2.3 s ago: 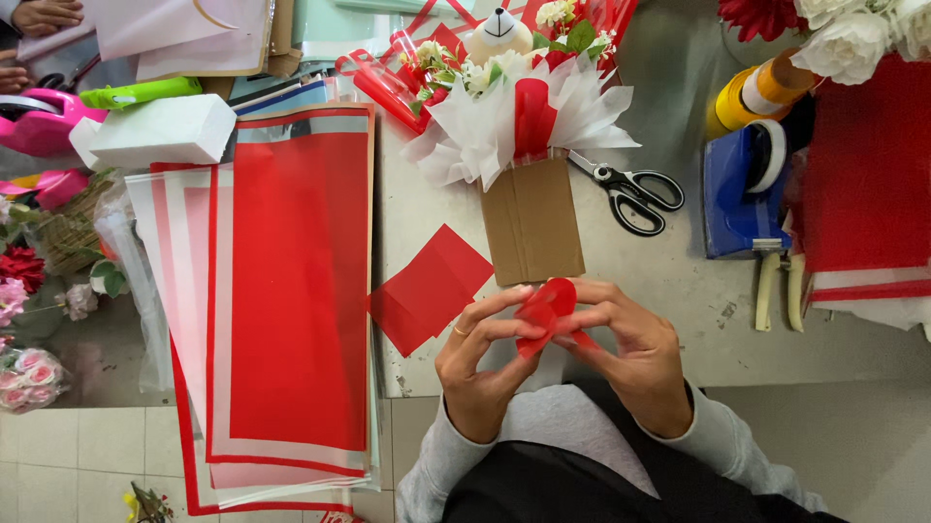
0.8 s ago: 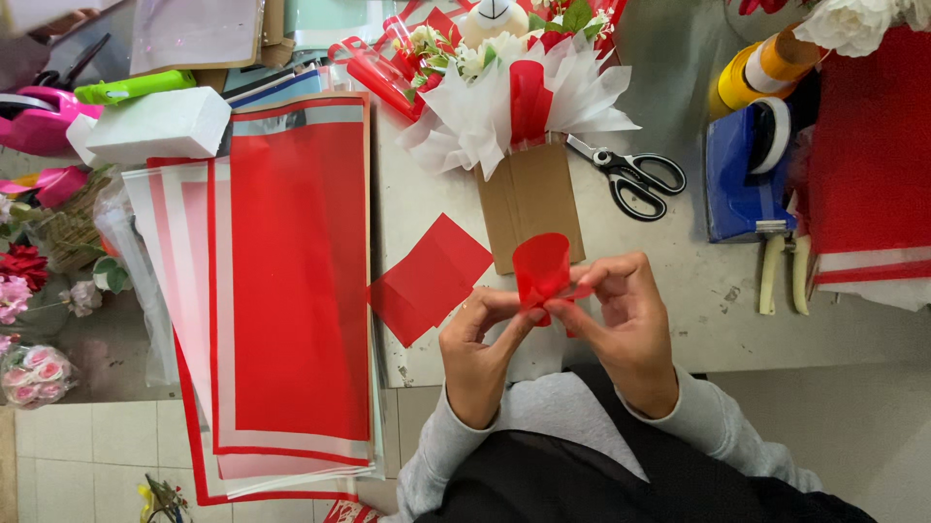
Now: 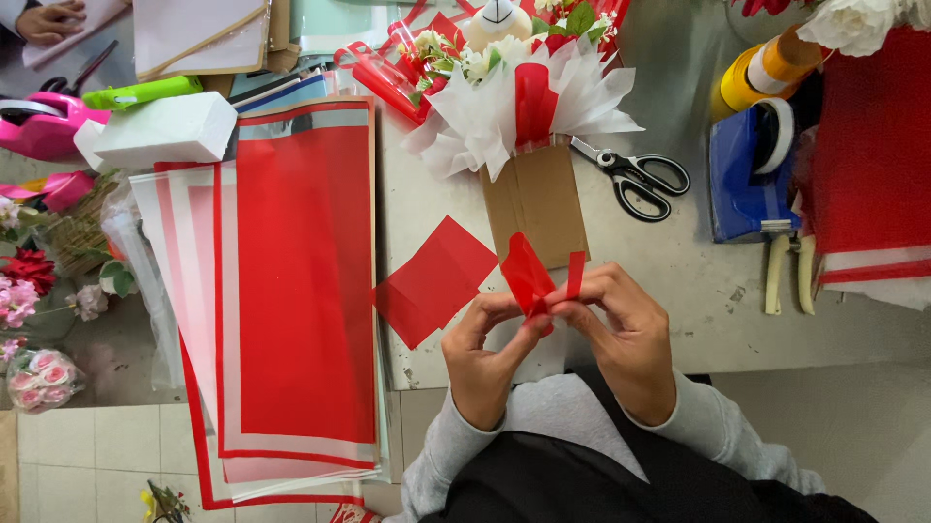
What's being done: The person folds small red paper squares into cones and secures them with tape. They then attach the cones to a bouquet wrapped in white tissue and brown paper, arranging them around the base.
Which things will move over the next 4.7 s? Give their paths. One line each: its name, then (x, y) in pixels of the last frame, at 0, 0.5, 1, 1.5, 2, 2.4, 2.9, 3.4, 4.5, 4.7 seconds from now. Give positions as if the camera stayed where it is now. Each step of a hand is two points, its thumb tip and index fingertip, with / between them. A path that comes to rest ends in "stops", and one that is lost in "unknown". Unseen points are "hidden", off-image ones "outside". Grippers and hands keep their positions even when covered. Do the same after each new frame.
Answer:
left hand: (551, 317)/(532, 304) (542, 314)/(522, 307) (531, 308)/(505, 298) (546, 310)/(531, 303) (544, 320)/(498, 278) (546, 320)/(501, 278) (561, 326)/(510, 264) (542, 322)/(492, 269) (536, 309)/(520, 310) (565, 328)/(522, 291)
right hand: (556, 300)/(550, 295) (548, 310)/(575, 262) (545, 305)/(545, 305) (554, 303)/(551, 303) (552, 305)/(546, 304) (547, 310)/(541, 304) (550, 294)/(547, 296) (550, 304)/(547, 304) (537, 315)/(542, 317) (542, 309)/(539, 306)

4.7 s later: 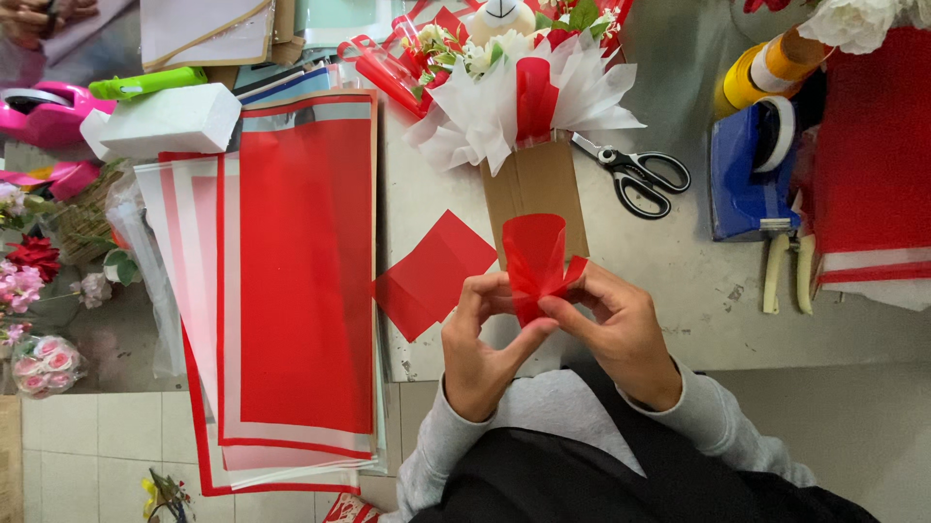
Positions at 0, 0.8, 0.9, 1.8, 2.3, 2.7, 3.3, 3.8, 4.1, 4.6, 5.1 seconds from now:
red paper cone: (535, 266) (564, 300) (561, 301) (541, 258) (542, 252) (549, 259) (553, 253) (530, 253) (537, 249) (555, 248) (553, 258)
left hand: (561, 320)/(519, 282) (547, 328)/(524, 289) (549, 330)/(520, 293) (561, 314)/(534, 283) (547, 293)/(510, 286) (542, 295)/(540, 293) (536, 291)/(517, 280) (519, 295)/(494, 283) (556, 304)/(505, 260) (556, 294)/(542, 278) (566, 307)/(544, 282)
right hand: (538, 301)/(535, 298) (606, 270)/(606, 258) (621, 369)/(605, 197) (546, 295)/(551, 298) (552, 289)/(552, 289) (560, 289)/(557, 282) (558, 290)/(550, 288) (544, 295)/(535, 287) (549, 284)/(555, 288) (564, 280)/(562, 288) (564, 283)/(562, 299)

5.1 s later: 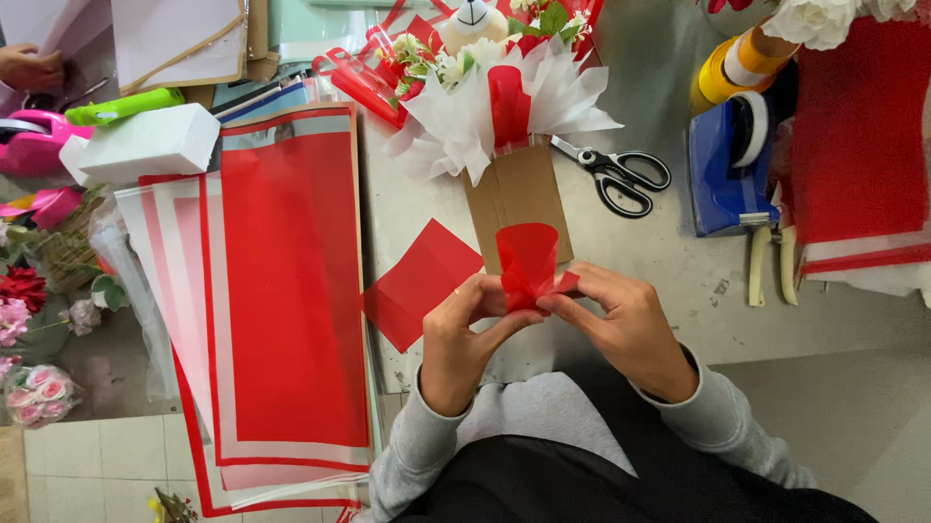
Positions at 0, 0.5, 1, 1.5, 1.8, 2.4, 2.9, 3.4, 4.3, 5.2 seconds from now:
red paper cone: (528, 266) (521, 265) (517, 261) (546, 249) (586, 239) (594, 220) (566, 233) (557, 222) (568, 213) (586, 223)
left hand: (544, 313)/(521, 289) (542, 312)/(520, 297) (542, 306)/(519, 287) (571, 283)/(559, 260) (615, 274)/(599, 245) (613, 272)/(587, 216) (605, 280)/(576, 241) (595, 255)/(578, 245) (611, 244)/(593, 234) (629, 266)/(586, 224)
right hand: (538, 291)/(538, 306) (538, 295)/(541, 302) (536, 293)/(534, 290) (720, 220)/(728, 208) (665, 270)/(671, 241) (612, 255)/(609, 258) (781, 215)/(791, 203) (755, 211)/(760, 205) (740, 240)/(751, 240) (635, 261)/(685, 223)

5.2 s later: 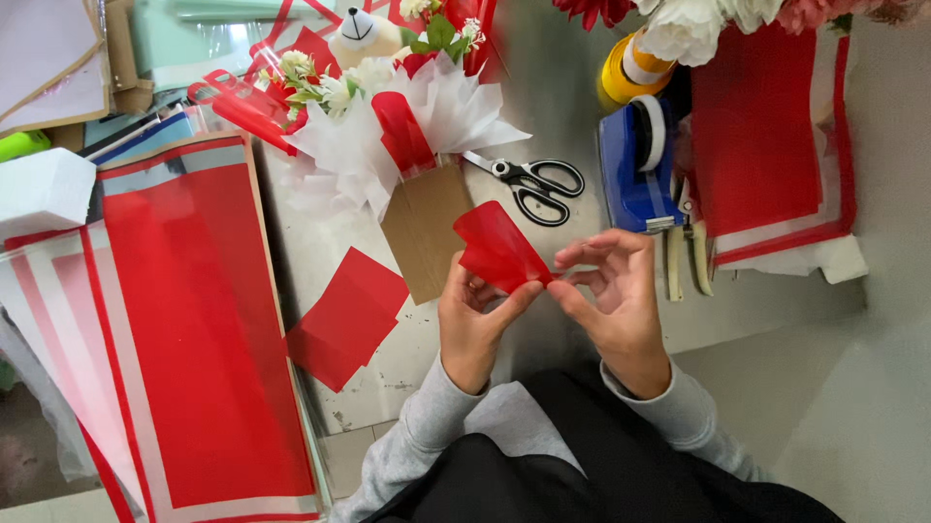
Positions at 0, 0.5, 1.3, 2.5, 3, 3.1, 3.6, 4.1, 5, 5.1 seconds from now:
red paper cone: (499, 248) (497, 258) (438, 258) (461, 261) (422, 211) (410, 204) (375, 148) (368, 138) (364, 129) (366, 127)
left hand: (546, 289)/(502, 247) (535, 303)/(503, 263) (494, 264)/(453, 247) (496, 289)/(447, 251) (438, 254)/(409, 223) (425, 241)/(401, 213) (385, 181)/(372, 181) (403, 194)/(392, 186) (385, 169)/(385, 151) (384, 168)/(385, 152)
right hand: (549, 286)/(594, 241) (537, 287)/(567, 252) (528, 284)/(524, 281) (494, 293)/(500, 233) (428, 257)/(425, 240) (422, 243)/(424, 232) (398, 174)/(409, 165) (397, 168)/(408, 160) (406, 167)/(409, 164) (407, 167)/(410, 164)

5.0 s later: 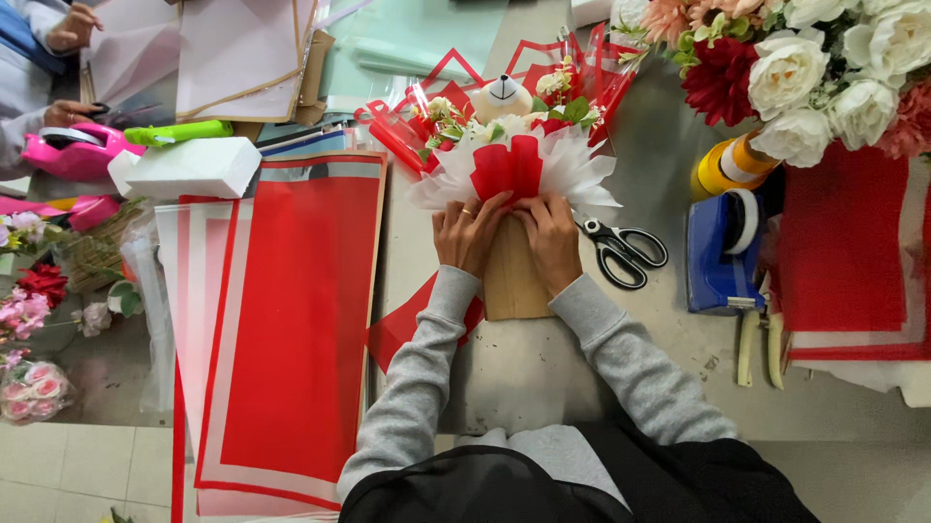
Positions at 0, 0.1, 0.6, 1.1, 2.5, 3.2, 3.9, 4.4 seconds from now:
red paper cone: (492, 171) (493, 170) (488, 164) (484, 161) (469, 164) (481, 169) (487, 164) (486, 162)
right hand: (516, 209)/(519, 207) (517, 209)/(520, 208) (517, 235)/(515, 213) (511, 230)/(514, 206) (738, 324)/(737, 329) (548, 246)/(554, 203) (512, 198)/(516, 185) (515, 194)/(518, 179)

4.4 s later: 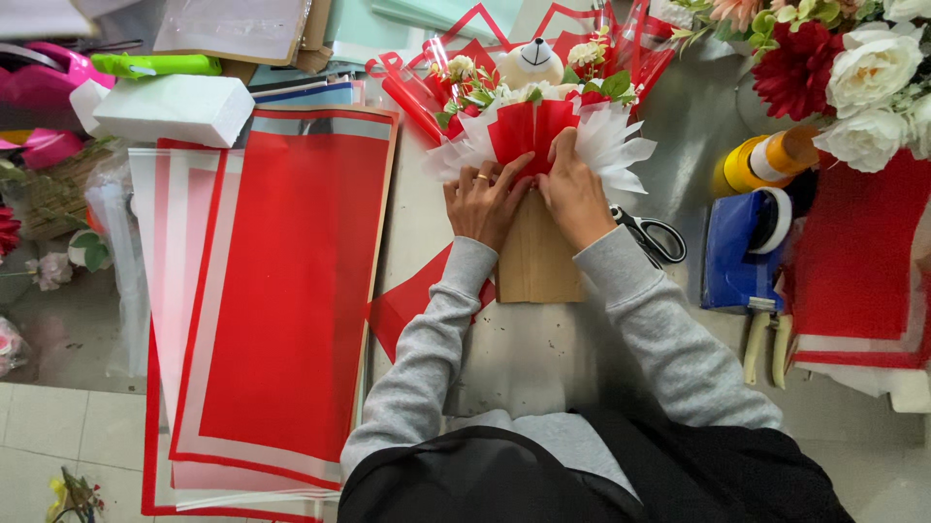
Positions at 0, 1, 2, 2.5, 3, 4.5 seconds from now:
left hand: (532, 176)/(522, 159) (536, 180)/(534, 160) (511, 216)/(507, 193) (510, 223)/(503, 195) (485, 223)/(482, 198) (498, 216)/(470, 179)
right hand: (543, 172)/(551, 156) (549, 176)/(576, 163) (784, 301)/(784, 295) (768, 325)/(766, 335) (720, 330)/(718, 315) (516, 167)/(517, 144)

